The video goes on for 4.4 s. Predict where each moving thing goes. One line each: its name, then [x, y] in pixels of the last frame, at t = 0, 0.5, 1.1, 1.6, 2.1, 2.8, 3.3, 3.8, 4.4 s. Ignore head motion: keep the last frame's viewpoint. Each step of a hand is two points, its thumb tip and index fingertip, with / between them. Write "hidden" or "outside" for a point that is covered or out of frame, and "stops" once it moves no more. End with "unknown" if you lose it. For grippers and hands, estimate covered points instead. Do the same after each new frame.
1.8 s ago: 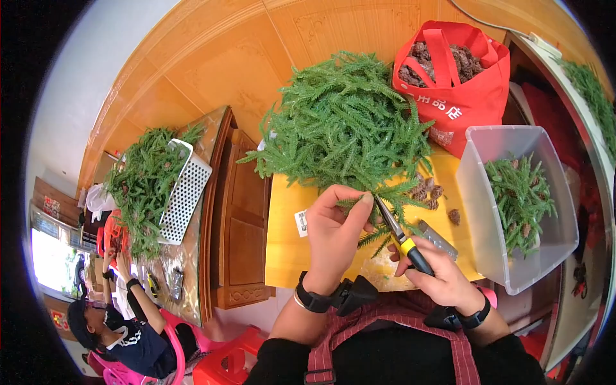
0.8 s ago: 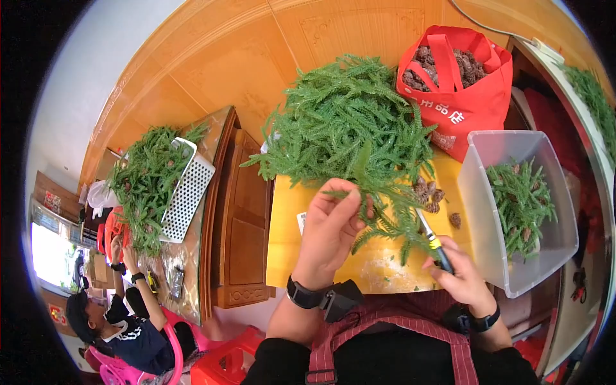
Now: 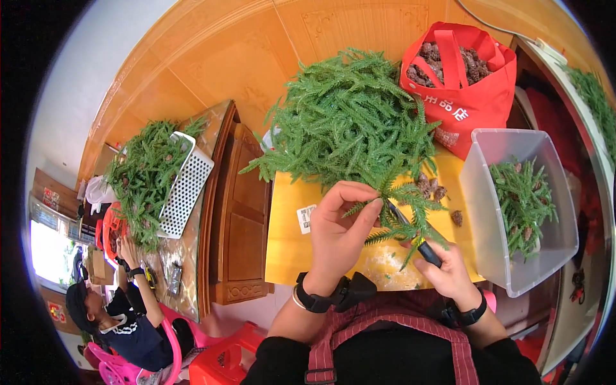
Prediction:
yellow and black needle-nose pliers: [417, 239] [413, 242] [413, 241] [414, 241] [413, 241] [411, 238] [408, 229] stops
green artificial pine sprig: [395, 206] [399, 207] [399, 208] [400, 209] [402, 209] [400, 211] [401, 218] [401, 220] [395, 222]
left hand: [378, 205]/[373, 197] [385, 209]/[380, 200] [382, 205]/[380, 199] [387, 208]/[382, 202] [388, 211]/[383, 205] [383, 207]/[380, 201] [382, 207]/[377, 202] stops

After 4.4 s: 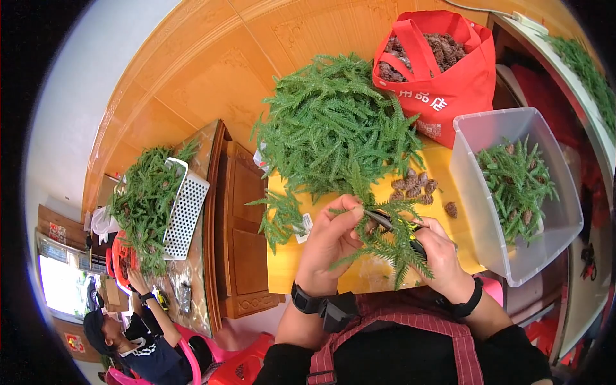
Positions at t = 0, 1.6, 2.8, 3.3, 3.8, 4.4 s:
yellow and black needle-nose pliers: [398, 230] [398, 227] [403, 229] [406, 226] [407, 226] [412, 227]
left hand: [356, 210]/[353, 209] [362, 233]/[360, 215] [364, 234]/[363, 224] [362, 231]/[361, 222] [362, 232]/[362, 222] [367, 232]/[361, 223]
right hand: [408, 252]/[410, 236] [403, 258]/[407, 238] [404, 251]/[413, 239] [403, 250]/[412, 232] [406, 246]/[414, 230] [415, 239]/[416, 225]

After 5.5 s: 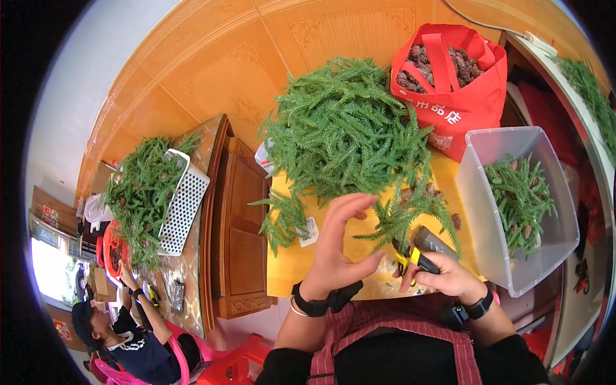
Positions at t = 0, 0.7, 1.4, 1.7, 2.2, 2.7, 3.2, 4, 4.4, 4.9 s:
yellow and black needle-nose pliers: [410, 256] [412, 268] [415, 267] [419, 271] [418, 251] [437, 238] [428, 255] [413, 243] [403, 248] [397, 251]
green artificial pine sprig: [404, 214] [397, 235] [397, 228] [363, 203] [372, 220] [385, 215] [393, 220] [396, 223] [389, 230] [382, 232]
left hand: [381, 246]/[369, 201] [382, 240]/[384, 223] [388, 238]/[383, 209] [364, 217]/[353, 191] [370, 229]/[370, 220] [370, 228]/[364, 218] [379, 232]/[384, 225] [382, 238]/[390, 233] [374, 243]/[378, 242] [366, 246]/[368, 245]
right hand: [414, 278]/[405, 279] [429, 286]/[409, 299] [442, 275]/[408, 292] [440, 295]/[426, 301] [425, 291]/[416, 284] [433, 276]/[428, 266] [429, 294]/[419, 285] [413, 274]/[416, 262] [411, 271]/[413, 259] [400, 275]/[409, 261]

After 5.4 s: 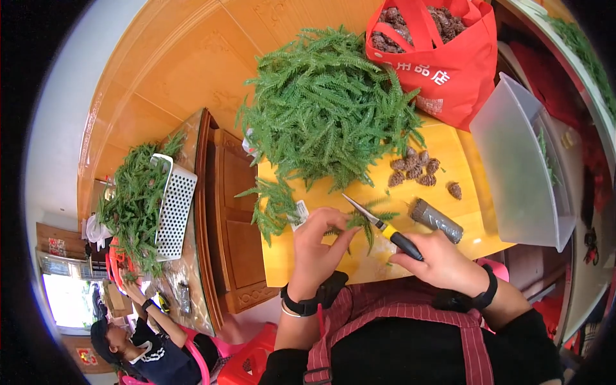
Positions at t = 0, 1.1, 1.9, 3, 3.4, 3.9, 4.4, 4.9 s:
yellow and black needle-nose pliers: [386, 229] [417, 182] [376, 193] [403, 188] stops
green artificial pine sprig: [360, 220] [330, 221] [334, 202] [351, 194] stops
wrapped bundle of short wires: [436, 220] [436, 220] [436, 220] [439, 225] [442, 224] [446, 221] [457, 228] [457, 228]
small brown pine cone: [396, 179] [396, 179] [396, 179] [396, 179] [396, 179] [396, 179] [400, 166] [414, 206]
left hand: [352, 229]/[344, 223] [331, 227]/[327, 206] [338, 223]/[342, 209] [406, 220]/[408, 215] [378, 212]/[383, 204] [389, 185]/[388, 166] [397, 178]/[390, 166] [419, 223]/[404, 193]
right hand: [394, 260]/[401, 251] [431, 211]/[438, 207] [411, 198]/[413, 193] [444, 239]/[447, 218] [447, 239]/[449, 217] [440, 215]/[436, 212] [463, 207]/[451, 201] [440, 221]/[442, 215]

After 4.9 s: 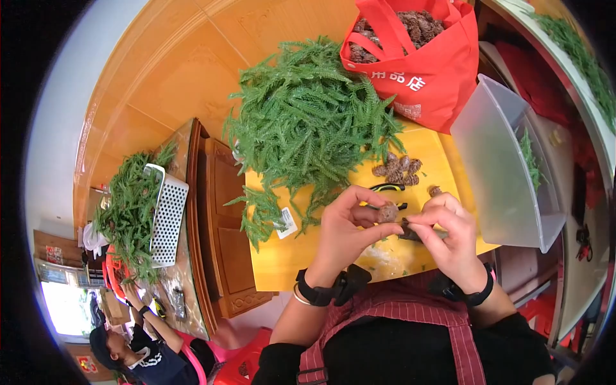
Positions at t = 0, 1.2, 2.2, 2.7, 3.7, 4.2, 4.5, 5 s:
small brown pine cone: [387, 213] [391, 226] [391, 229] [387, 225] [387, 257] [388, 246] [388, 247] [387, 232]
short thin wire: [405, 222] [399, 227] [378, 225] [384, 221] [396, 230] [402, 234] [402, 228] [401, 219]
left hand: [396, 228]/[380, 200] [389, 240]/[392, 212] [384, 232]/[396, 217] [376, 221]/[390, 215] [386, 246]/[400, 247] [387, 251]/[397, 237] [388, 249]/[400, 239] [389, 235]/[399, 222]
right hand: [417, 226]/[417, 221] [406, 231]/[415, 226] [406, 234]/[410, 230] [407, 230]/[412, 227] [398, 274]/[387, 241] [397, 258]/[401, 240] [397, 253]/[399, 235] [395, 235]/[402, 226]

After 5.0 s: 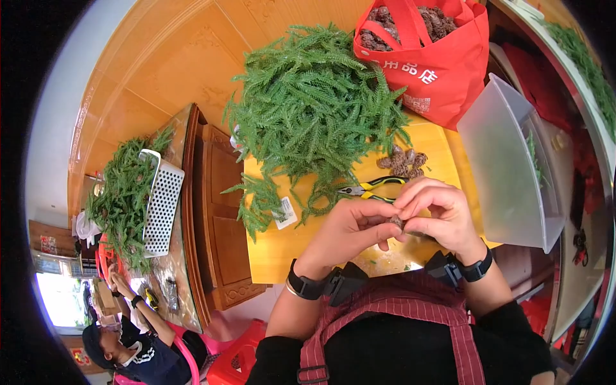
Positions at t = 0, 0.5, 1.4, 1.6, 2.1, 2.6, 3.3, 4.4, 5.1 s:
yellow and black needle-nose pliers: [372, 190] [372, 190] [376, 187] [391, 195] [423, 209] [421, 211] [422, 210] [416, 191] [406, 184]
small brown pine cone: [396, 224] [395, 209] [372, 207] [356, 203] [349, 195] [351, 196] [353, 194] [315, 182] [399, 208]
short thin wire: [409, 212] [408, 201] [391, 196] [366, 188] [358, 184] [363, 184] [365, 179] hidden [401, 198]
left hand: [396, 228]/[406, 215] [400, 216]/[403, 195] [370, 211]/[374, 195] [358, 210]/[358, 192] [349, 201]/[348, 181] [352, 204]/[354, 181] [358, 201]/[348, 182] [328, 188]/[313, 179] [367, 214]/[361, 202]
right hand: [403, 228]/[410, 219] [406, 210]/[412, 207] [391, 206]/[389, 191] [409, 210]/[410, 195] [435, 242]/[434, 228] [430, 240]/[437, 224] [434, 234]/[444, 226] [434, 212]/[440, 212] [396, 209]/[385, 197]

